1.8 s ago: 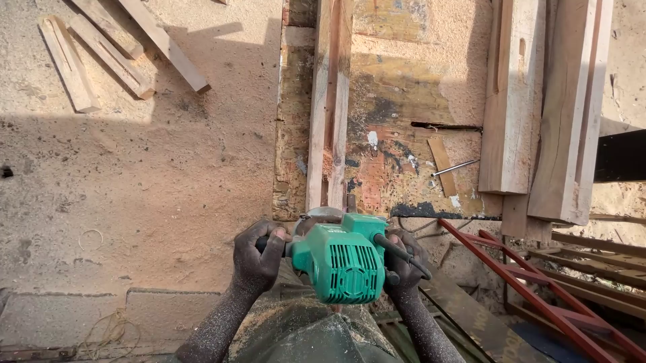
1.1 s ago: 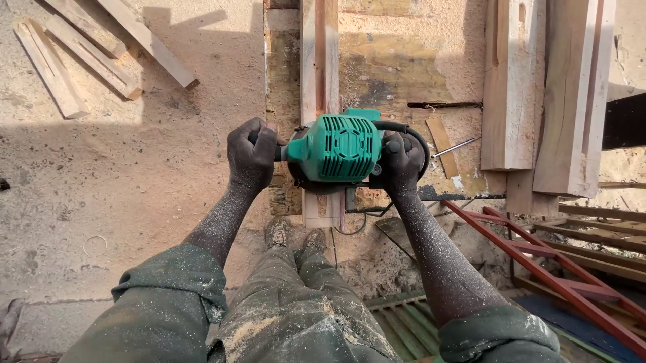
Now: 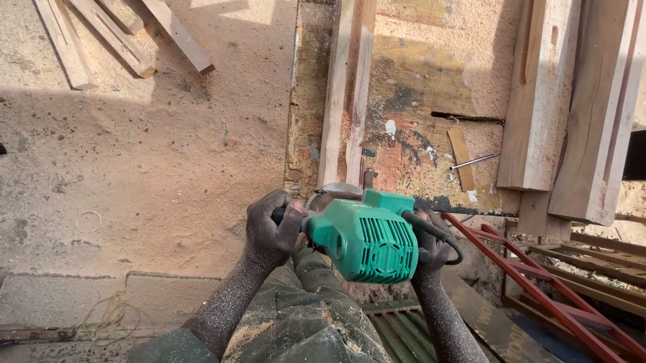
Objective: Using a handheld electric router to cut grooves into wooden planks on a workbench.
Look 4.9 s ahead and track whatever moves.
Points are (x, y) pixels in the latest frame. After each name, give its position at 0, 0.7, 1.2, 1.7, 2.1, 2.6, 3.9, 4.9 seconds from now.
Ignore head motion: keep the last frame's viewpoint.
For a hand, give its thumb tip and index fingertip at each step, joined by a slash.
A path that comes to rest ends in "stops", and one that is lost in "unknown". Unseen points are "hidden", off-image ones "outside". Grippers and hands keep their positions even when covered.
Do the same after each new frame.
green electric router: (365, 240) (370, 150) (371, 179) (379, 33) (370, 104) (367, 201) (371, 89) (364, 193)
left hand: (293, 197)/(303, 215) (304, 118)/(311, 138) (298, 138)/(300, 161) outside/(313, 14) (303, 66)/(308, 89) (292, 162)/(295, 184) (303, 47)/(309, 75) (291, 153)/(289, 172)
right hand: (418, 218)/(412, 227) (421, 134)/(412, 156) (417, 160)/(418, 177) (439, 33)/(443, 57) (433, 81)/(427, 111) (429, 180)/(429, 203) (432, 83)/(428, 106) (420, 179)/(405, 192)

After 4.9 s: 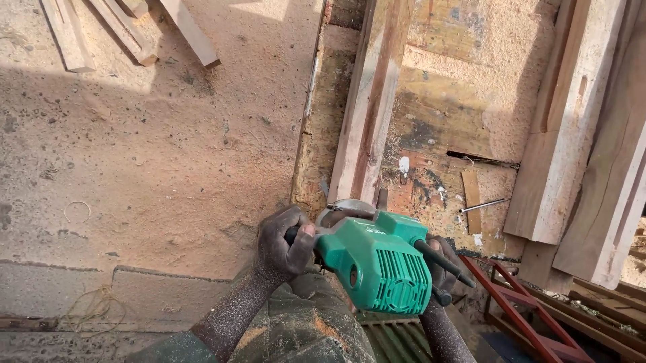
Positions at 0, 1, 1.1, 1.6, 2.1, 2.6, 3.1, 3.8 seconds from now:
green electric router: (378, 262) (389, 237) (385, 267) (373, 305) (384, 238) (423, 60) outside outside
left hand: (308, 225)/(302, 239) (318, 196)/(321, 213) (311, 224)/(311, 241) (301, 271)/(312, 283) (319, 200)/(317, 216) outside/(358, 32) outside outside
right hand: (436, 244)/(418, 254) (452, 229)/(440, 248) (454, 255)/(443, 276) (434, 277)/(425, 283) (449, 249)/(426, 216) (483, 47)/(464, 69) outside outside

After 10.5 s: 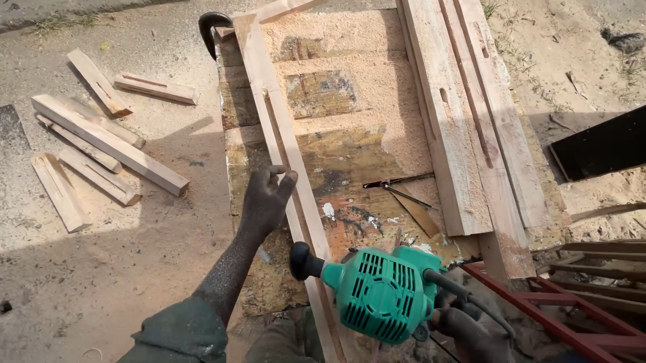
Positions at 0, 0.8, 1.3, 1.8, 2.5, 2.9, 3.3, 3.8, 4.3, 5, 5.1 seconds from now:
green electric router: (384, 294) (307, 278) outside (334, 356) (332, 325) (335, 352) (334, 358) (307, 241) (282, 97) (282, 84) (283, 94)
left hand: (293, 178)/(283, 175) (235, 269)/(240, 288) (255, 352)/outside (249, 340)/(253, 360) (254, 322)/(263, 341) (262, 324)/(267, 341) (249, 344)/outside (237, 230)/(245, 250) (220, 80)/(227, 96) (216, 63)/(225, 82) (216, 76)/(226, 96)
right hand: (426, 311)/(438, 311) (351, 240)/(359, 266) (388, 310)/(385, 315) (380, 313)/(371, 319) (432, 276)/(430, 269) (383, 310)/(385, 333) (387, 321)/(375, 323) (348, 206)/(342, 216) (318, 83)/(318, 88) (328, 64)/(329, 77) (328, 74)/(328, 89)

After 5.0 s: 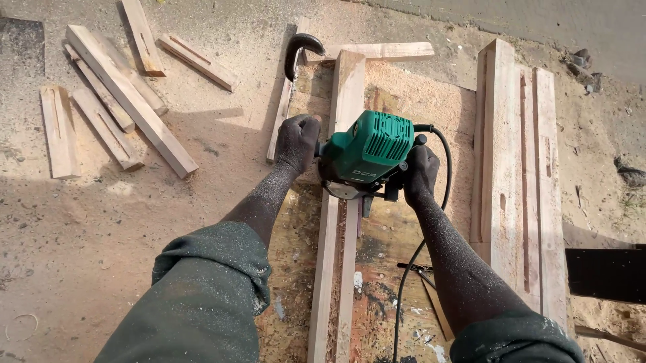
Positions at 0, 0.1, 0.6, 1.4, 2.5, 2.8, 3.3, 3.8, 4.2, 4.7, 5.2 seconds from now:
green electric router: (368, 153) (368, 167) (361, 266) (366, 160) (370, 121) (384, 118) (368, 117) (369, 111) (359, 126) (355, 201) (360, 279)
left hand: (318, 117)/(317, 136) (316, 133)/(315, 152) (297, 225)/(297, 251) (312, 126)/(312, 143) (299, 98)/(305, 112) (294, 98)/(311, 104) (297, 93)/(309, 103) (297, 84)/(311, 90) (299, 96)/(308, 109) (289, 165)/(287, 185) (280, 230)/(278, 253)
right hand: (416, 147)/(410, 157) (415, 159)/(408, 171) (413, 244)/(407, 267) (411, 155)/(405, 164) (403, 125)/(410, 126) (414, 149)/(418, 126) (395, 118)/(400, 116) (400, 120)/(399, 116) (388, 128)/(390, 124) (394, 153)/(395, 152) (388, 152)/(389, 153)

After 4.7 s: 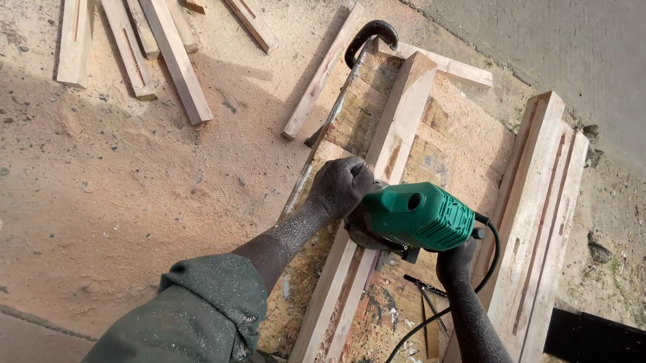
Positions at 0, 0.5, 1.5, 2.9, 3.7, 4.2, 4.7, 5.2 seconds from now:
green electric router: (412, 217) (389, 292) (435, 134) outside (411, 201) (376, 334) (368, 351) outside
left hand: (367, 164)/(355, 182) (345, 228)/(333, 249) (402, 87)/(391, 104) (314, 314)/(300, 334) (378, 154)/(369, 171) (329, 277)/(320, 301) (314, 319)/(306, 338) outside
right hand: (457, 179)/(456, 178) (433, 172)/(432, 173) (470, 146)/(465, 159) (402, 354)/(386, 353) (453, 217)/(443, 226) (445, 310)/(430, 322) (422, 352)/(410, 355) outside

